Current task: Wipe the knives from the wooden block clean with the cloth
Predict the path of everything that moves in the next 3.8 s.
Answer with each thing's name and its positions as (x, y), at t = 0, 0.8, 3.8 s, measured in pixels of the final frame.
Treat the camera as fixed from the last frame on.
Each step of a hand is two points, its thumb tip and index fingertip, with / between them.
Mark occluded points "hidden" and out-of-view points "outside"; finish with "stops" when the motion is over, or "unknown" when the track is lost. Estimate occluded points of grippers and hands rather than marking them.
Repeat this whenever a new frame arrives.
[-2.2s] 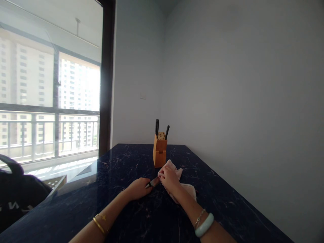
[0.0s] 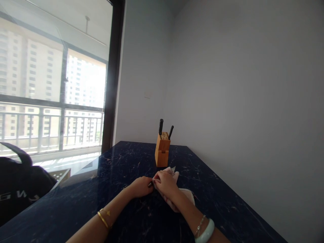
right hand: (157, 181)/(155, 181) (159, 194)/(155, 183) unknown

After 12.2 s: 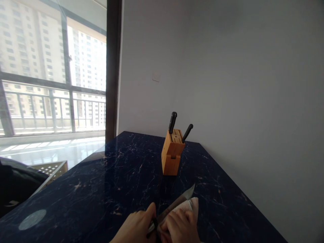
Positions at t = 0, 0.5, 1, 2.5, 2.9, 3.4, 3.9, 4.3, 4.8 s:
large kitchen knife: (168, 211) (168, 211) (169, 213) (162, 192) (168, 201) (170, 206) (171, 210) (170, 207) (171, 211)
pink cloth with red print: (186, 215) (188, 218) (189, 221) (195, 226) (194, 229) (197, 230) stops
left hand: (151, 231)/(155, 221) (151, 231)/(156, 221) (152, 233)/(157, 221) (154, 206)/(153, 204) (159, 213)/(155, 217) (158, 230)/(161, 226) (160, 230)/(160, 229) (160, 226)/(159, 223) (161, 231)/(160, 232)
right hand: (165, 223)/(166, 228) (165, 224)/(164, 228) (165, 225)/(165, 229) (191, 196)/(189, 196) (190, 198)/(188, 197) (169, 220)/(166, 225) (171, 226)/(168, 227) (171, 226)/(167, 227) (171, 230)/(168, 229)

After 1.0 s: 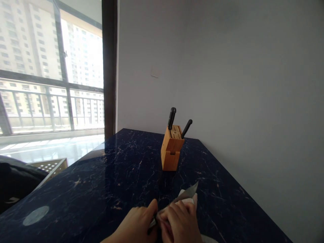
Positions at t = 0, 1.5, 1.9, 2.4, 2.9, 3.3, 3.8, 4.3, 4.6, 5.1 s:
large kitchen knife: (168, 206) (161, 186) (167, 194) (170, 199) (171, 203) (169, 200) (170, 204) (170, 203) stops
pink cloth with red print: (187, 213) (194, 219) (194, 221) (197, 222) (198, 224) (197, 225) (197, 224) (199, 225) stops
left hand: (152, 225)/(157, 213) (154, 200)/(152, 198) (158, 206)/(154, 210) (158, 222)/(160, 218) (159, 222)/(160, 221) (159, 219)/(158, 215) (160, 223)/(160, 224) (159, 221)/(159, 222) stops
right hand: (164, 217)/(164, 220) (189, 189)/(188, 189) (189, 191)/(186, 190) (168, 212)/(165, 217) (170, 218)/(167, 219) (170, 218)/(166, 219) (170, 222)/(167, 220) (170, 222)/(167, 223) (170, 223)/(167, 223) (171, 219)/(168, 219)

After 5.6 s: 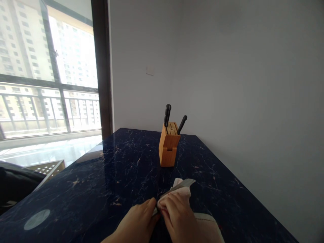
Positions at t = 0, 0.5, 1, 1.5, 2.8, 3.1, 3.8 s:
large kitchen knife: (167, 194) (168, 194) (166, 195) (167, 193) (154, 172) (144, 179) (142, 197)
pink cloth with red print: (192, 212) (192, 211) (206, 209) (192, 212) (215, 207) stops
left hand: (158, 212)/(158, 213) (158, 213)/(159, 213) (157, 209)/(157, 212) (157, 212)/(158, 212) (153, 187)/(153, 205) (151, 189)/(162, 189) (151, 184)/(143, 212)
right hand: (168, 203)/(162, 207) (166, 201)/(162, 205) (194, 174)/(190, 176) (166, 207)/(160, 210) (180, 184)/(178, 180) (155, 221)/(159, 202) (182, 192)/(172, 182)

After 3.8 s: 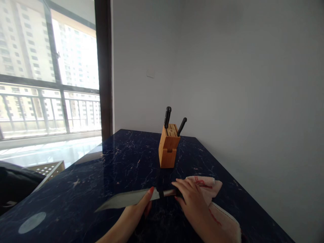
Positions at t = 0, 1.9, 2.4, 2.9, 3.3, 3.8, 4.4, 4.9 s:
large kitchen knife: (143, 197) (148, 205) (149, 206) (145, 202) (142, 198) (152, 186) (148, 193) (148, 199)
pink cloth with red print: (213, 206) (206, 208) (209, 208) (207, 207) (213, 209) (213, 209) (213, 208) (191, 206)
left hand: (151, 184)/(144, 212) (159, 199)/(156, 218) (161, 200)/(157, 221) unknown
right hand: (182, 193)/(172, 183) (178, 192)/(173, 193) (182, 191)/(177, 193) (184, 193)/(178, 194) (173, 200)/(167, 186) (172, 194)/(169, 193) (187, 185)/(189, 188) (168, 202)/(165, 201)

